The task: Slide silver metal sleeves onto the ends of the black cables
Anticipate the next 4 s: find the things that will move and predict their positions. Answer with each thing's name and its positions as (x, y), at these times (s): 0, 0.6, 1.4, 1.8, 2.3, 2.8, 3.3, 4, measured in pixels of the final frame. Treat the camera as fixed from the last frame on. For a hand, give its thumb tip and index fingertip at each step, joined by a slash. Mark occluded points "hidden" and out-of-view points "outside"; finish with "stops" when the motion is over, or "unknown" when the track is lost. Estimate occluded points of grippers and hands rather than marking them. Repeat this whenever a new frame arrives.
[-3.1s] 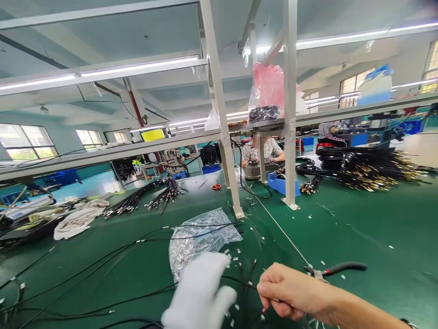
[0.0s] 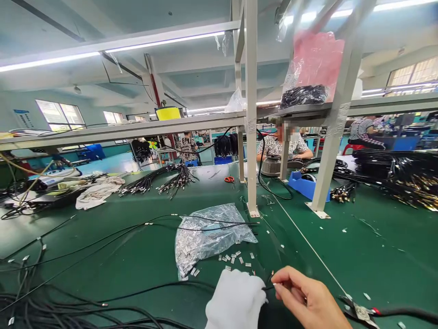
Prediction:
black cable: (166, 285) (163, 287) (166, 288) (168, 287) (170, 291) (172, 292) (168, 291) (171, 298)
silver metal sleeve: (276, 285) (279, 289) (273, 294) (273, 290) (275, 291) (273, 289) (272, 292) hidden
left hand: (247, 289)/(257, 293) (250, 293)/(255, 303) (251, 295)/(254, 310) (254, 294)/(258, 306) (258, 295)/(263, 311) (262, 293)/(261, 312) (263, 296)/(272, 301) (242, 277)/(244, 298)
right hand: (271, 285)/(272, 289) (270, 290)/(275, 295) (270, 291)/(276, 298) (269, 286)/(273, 291) (266, 290)/(272, 298) (265, 291)/(267, 294) (272, 286)/(275, 300) (280, 272)/(278, 279)

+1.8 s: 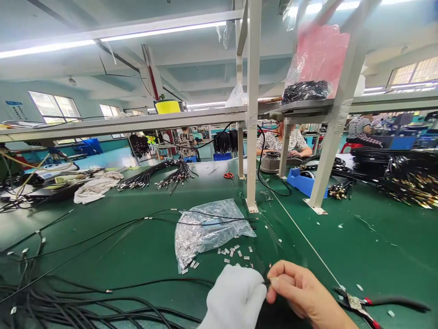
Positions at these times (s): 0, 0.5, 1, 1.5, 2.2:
black cable: (168, 280) (169, 284) (172, 284) (167, 284) (170, 290)
left hand: (251, 286)/(255, 297) (255, 287)/(260, 302) (259, 285)/(258, 303) (260, 288)/(269, 293) (240, 270)/(241, 289)
right hand: (267, 278)/(270, 283) (263, 282)/(269, 289) (262, 283)/(264, 286) (269, 278)/(272, 292) (277, 265)/(275, 272)

